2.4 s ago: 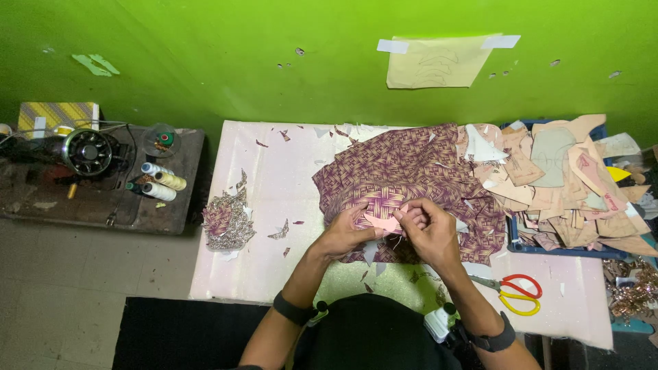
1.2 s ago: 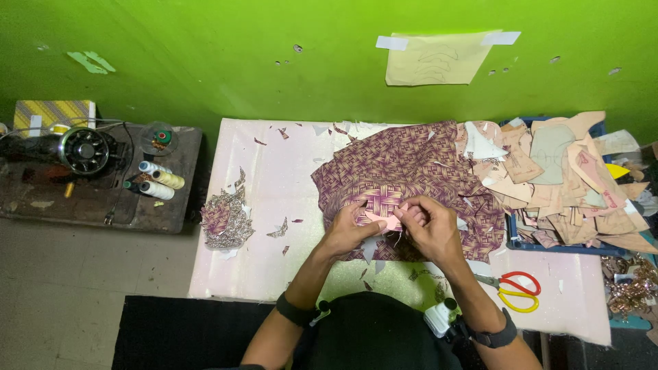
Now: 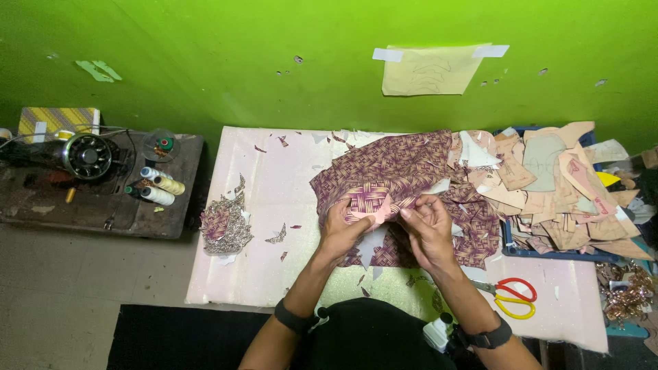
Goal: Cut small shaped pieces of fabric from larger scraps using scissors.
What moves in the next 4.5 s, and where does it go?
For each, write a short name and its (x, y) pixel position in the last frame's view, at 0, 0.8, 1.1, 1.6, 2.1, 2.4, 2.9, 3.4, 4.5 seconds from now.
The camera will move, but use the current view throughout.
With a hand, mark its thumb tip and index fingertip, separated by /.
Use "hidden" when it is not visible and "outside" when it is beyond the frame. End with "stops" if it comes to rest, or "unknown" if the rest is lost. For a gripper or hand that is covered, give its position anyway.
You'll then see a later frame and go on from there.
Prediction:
scissors with red and yellow handles: (497, 291) (497, 291) (497, 291) (497, 291) (497, 291) (498, 279) (490, 286) (465, 276) (375, 266)
large purple and gold patterned fabric: (403, 187) (405, 185) (406, 185) (407, 185) (433, 188) (444, 191) (442, 190) (419, 187) (405, 184)
small pink template with fabric piece: (378, 215) (379, 219) (378, 219) (379, 221) (390, 228) (400, 226) (392, 222) (367, 205) (351, 189)
left hand: (373, 219)/(373, 201) (379, 224)/(375, 205) (377, 223)/(374, 206) (376, 225)/(373, 205) (389, 234)/(388, 215) (397, 235)/(395, 218) (390, 229)/(387, 211) (362, 214)/(360, 189) (345, 195)/(339, 173)
right hand: (406, 213)/(417, 203) (395, 215)/(416, 205) (395, 216)/(412, 207) (423, 239)/(427, 232) (493, 277)/(494, 274) (496, 287)/(500, 274) (498, 294)/(502, 288) (462, 292)/(445, 287) (379, 276)/(362, 271)

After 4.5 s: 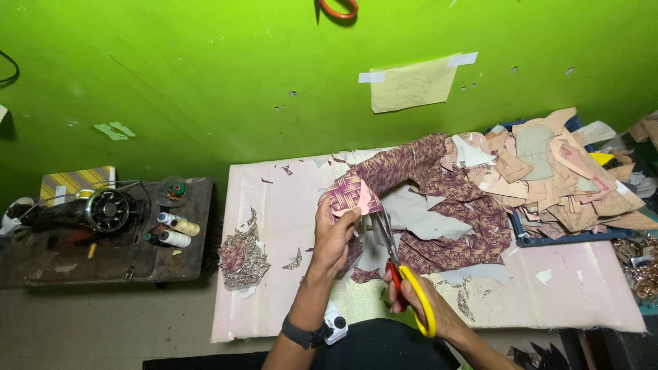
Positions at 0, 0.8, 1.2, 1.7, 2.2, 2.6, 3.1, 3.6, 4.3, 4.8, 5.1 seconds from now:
scissors with red and yellow handles: (397, 269) (399, 269) (404, 273) (411, 275) (412, 274) (410, 274) (413, 270) (412, 272) (414, 272) (425, 277) (424, 276)
small pink template with fabric piece: (362, 202) (380, 220) (385, 223) (388, 222) (386, 223) (389, 227) (390, 231) (387, 230) (380, 232) (369, 250) (368, 258)
left hand: (357, 209)/(348, 190) (377, 229)/(368, 211) (381, 231)/(370, 216) (384, 231)/(370, 213) (382, 230)/(371, 213) (384, 237)/(374, 218) (384, 241)/(376, 219) (381, 238)/(376, 217) (373, 238)/(370, 216) (357, 258)/(357, 230) (356, 265)/(354, 236)
right hand: (403, 282)/(385, 281) (408, 274)/(380, 280) (419, 278)/(385, 286) (422, 283)/(395, 291) (416, 278)/(401, 295) (418, 275)/(397, 290) (425, 269)/(394, 285) (422, 275)/(400, 291) (422, 272)/(408, 292) (445, 280)/(429, 298) (444, 275)/(431, 293)

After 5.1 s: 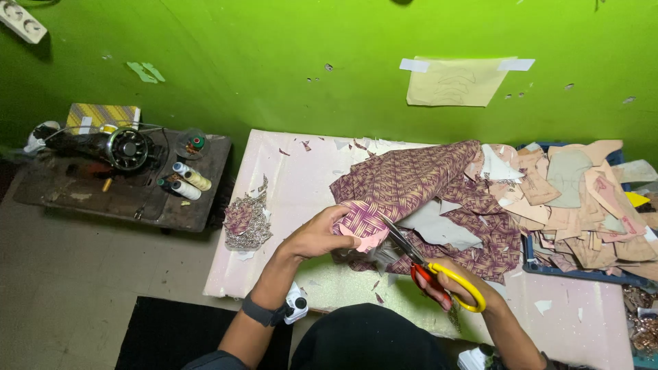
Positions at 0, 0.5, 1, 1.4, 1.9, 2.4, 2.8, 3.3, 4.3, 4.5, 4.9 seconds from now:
scissors with red and yellow handles: (425, 266) (417, 253) (421, 250) (428, 254) (426, 255) (421, 256) (420, 257) (417, 256) (408, 255) (404, 259) (401, 269)
small pink template with fabric piece: (370, 241) (364, 245) (359, 246) (361, 256) (363, 260) (367, 262) (367, 261) (372, 257) (379, 251) (382, 252) (385, 256)
left hand: (358, 244)/(361, 216) (351, 248)/(356, 221) (346, 248)/(355, 221) (347, 257)/(358, 236) (346, 259)/(358, 234) (350, 262)/(359, 229) (351, 261)/(361, 232) (356, 260)/(363, 229) (367, 258)/(379, 224) (372, 259)/(383, 228) (378, 263)/(385, 231)
right hand: (443, 271)/(425, 287) (443, 256)/(424, 275) (448, 254)/(434, 270) (448, 270)/(446, 265) (459, 279)/(442, 259) (448, 286)/(424, 255) (449, 289)/(435, 262) (433, 284)/(437, 263) (438, 274)/(419, 267) (436, 280)/(415, 275) (418, 286)/(409, 290)

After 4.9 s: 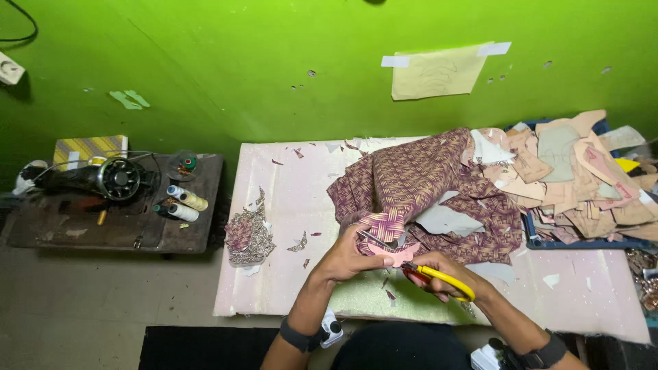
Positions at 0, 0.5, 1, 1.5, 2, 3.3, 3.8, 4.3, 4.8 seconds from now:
scissors with red and yellow handles: (413, 267) (417, 262) (504, 258) (636, 237) outside outside outside (654, 204) (635, 234)
large purple and gold patterned fabric: (424, 190) (421, 188) (418, 202) stops
small pink template with fabric piece: (396, 256) (408, 258) (481, 248) (573, 236) outside (624, 219) (613, 224) (602, 215) (597, 213)
left hand: (390, 264)/(393, 230) (400, 266)/(402, 234) (356, 283)/(350, 270) (573, 243)/(564, 230) outside/(652, 247) (617, 221)/(607, 214) (627, 227)/(611, 216) (618, 219)/(608, 209) (601, 210)/(589, 208)
right hand: (434, 283)/(424, 286) (423, 280)/(424, 285) (505, 273)/(503, 279) (600, 262)/(613, 249) outside (640, 215)/(657, 206) (621, 217)/(637, 209) (619, 221)/(633, 212) (639, 247)/(624, 234)

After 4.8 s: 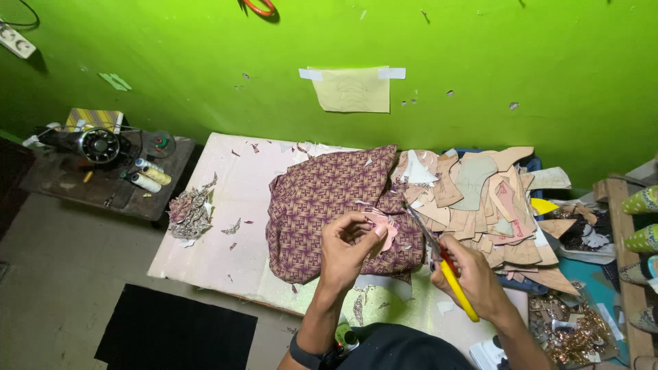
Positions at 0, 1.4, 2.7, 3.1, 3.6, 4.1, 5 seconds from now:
scissors with red and yellow handles: (440, 259) (463, 258) (436, 285) (435, 286) (436, 283) (435, 282) (440, 286)
small pink template with fabric piece: (382, 230) (408, 256) (399, 254) (398, 253) (397, 249) (395, 248) (396, 253)
left hand: (383, 227)/(380, 224) (407, 253)/(401, 249) (399, 250)/(397, 244) (398, 252)/(395, 247) (397, 249)/(393, 244) (393, 243)/(391, 239) (397, 250)/(392, 249)
right hand: (430, 270)/(440, 259) (424, 263)/(439, 261) (425, 300)/(430, 292) (425, 300)/(433, 294) (422, 296)/(432, 290) (422, 297)/(432, 290) (430, 305)/(444, 299)

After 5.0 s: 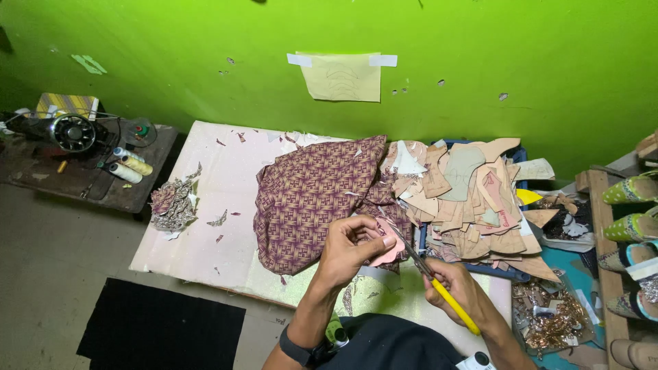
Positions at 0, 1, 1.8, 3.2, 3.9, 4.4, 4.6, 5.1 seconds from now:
scissors with red and yellow handles: (431, 275) (423, 265) (450, 250) (424, 278) (424, 273) (423, 270) (424, 267) (443, 238)
small pink template with fabric piece: (389, 244) (390, 241) (402, 261) (386, 256) (395, 256) (396, 254) (396, 254) (396, 259)
left hand: (390, 240)/(385, 239) (393, 235)/(394, 228) (405, 249)/(403, 244) (391, 242)/(384, 237) (398, 242)/(391, 236) (397, 238)/(391, 233) (397, 240)/(392, 234) (402, 248)/(396, 243)
right hand: (421, 294)/(434, 288) (419, 280)/(416, 283) (415, 259)/(424, 252) (414, 294)/(423, 285) (419, 290)/(416, 278) (421, 289)/(420, 286) (416, 281)/(419, 281) (410, 257)/(422, 248)

